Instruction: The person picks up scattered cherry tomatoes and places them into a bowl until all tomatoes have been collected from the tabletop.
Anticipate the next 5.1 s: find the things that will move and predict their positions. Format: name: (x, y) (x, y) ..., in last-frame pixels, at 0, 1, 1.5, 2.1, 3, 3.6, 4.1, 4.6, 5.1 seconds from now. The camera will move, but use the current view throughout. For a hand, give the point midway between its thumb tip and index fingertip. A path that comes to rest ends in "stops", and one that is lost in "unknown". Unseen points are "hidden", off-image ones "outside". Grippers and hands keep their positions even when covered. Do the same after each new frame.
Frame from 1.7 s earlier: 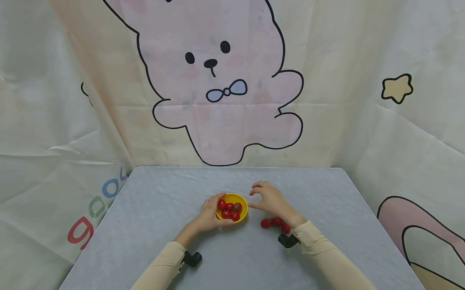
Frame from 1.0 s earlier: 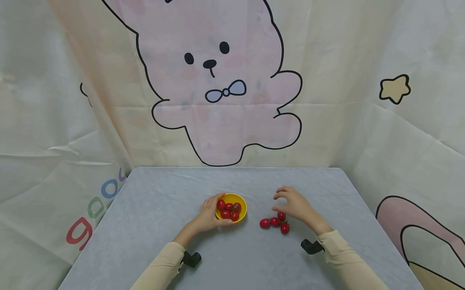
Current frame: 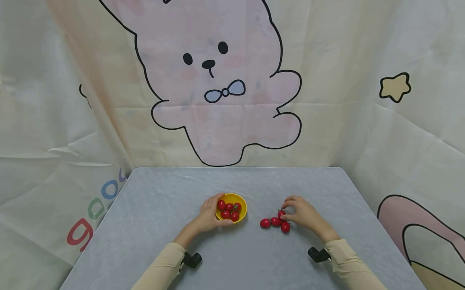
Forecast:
red cherry tomato: (281, 214) (281, 212) (276, 202) (262, 197) (237, 196) (231, 202) hidden hidden hidden
right hand: (286, 216) (284, 215) (279, 205) (264, 200) (239, 200) (233, 205) (236, 204) (244, 204) (259, 208)

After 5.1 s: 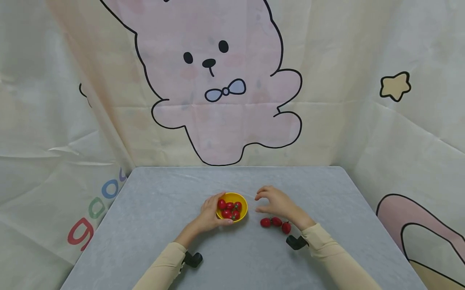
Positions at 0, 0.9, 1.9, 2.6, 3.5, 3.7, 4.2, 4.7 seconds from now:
red cherry tomato: (265, 222) (265, 222) (265, 221) (265, 221) (258, 207) (252, 205) (243, 204) (239, 207)
right hand: (259, 207) (267, 218) (267, 224) (267, 226) (258, 211) (253, 208) (243, 208) (239, 209)

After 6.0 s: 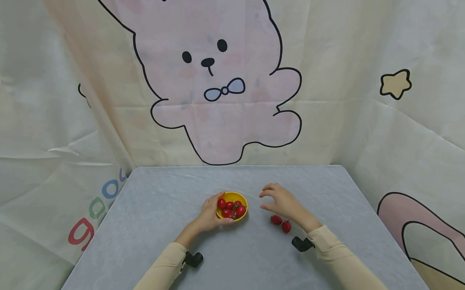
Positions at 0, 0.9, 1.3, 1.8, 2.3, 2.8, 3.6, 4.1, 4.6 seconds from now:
red cherry tomato: (276, 220) (276, 220) (276, 219) (276, 219) (276, 218) (270, 209) (248, 197) (238, 195) (232, 199)
right hand: (264, 204) (277, 217) (278, 221) (278, 222) (278, 221) (272, 213) (249, 201) (239, 198) (234, 202)

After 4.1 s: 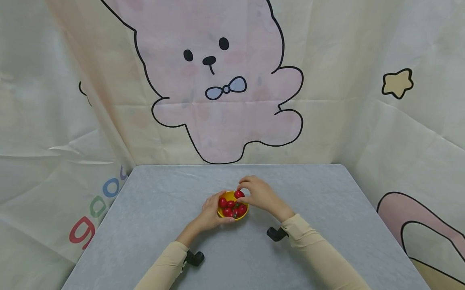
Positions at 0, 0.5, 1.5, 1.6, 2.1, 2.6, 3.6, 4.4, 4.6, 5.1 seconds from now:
red cherry tomato: (239, 194) (233, 198) (231, 205) stops
red cherry tomato: (288, 227) (288, 227) (288, 227) (288, 227) (288, 227) (288, 227) (288, 225) (285, 220) (284, 218) (282, 213)
right hand: (240, 198) (235, 201) (244, 198) (247, 197) (268, 202) (278, 211) (290, 228) (288, 224) (287, 222) (284, 217)

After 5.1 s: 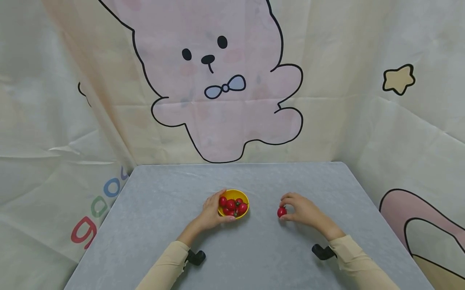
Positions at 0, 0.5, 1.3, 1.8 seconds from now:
red cherry tomato: (282, 212) (271, 204) (251, 194) (238, 193)
right hand: (285, 216) (274, 208) (253, 198) (240, 196)

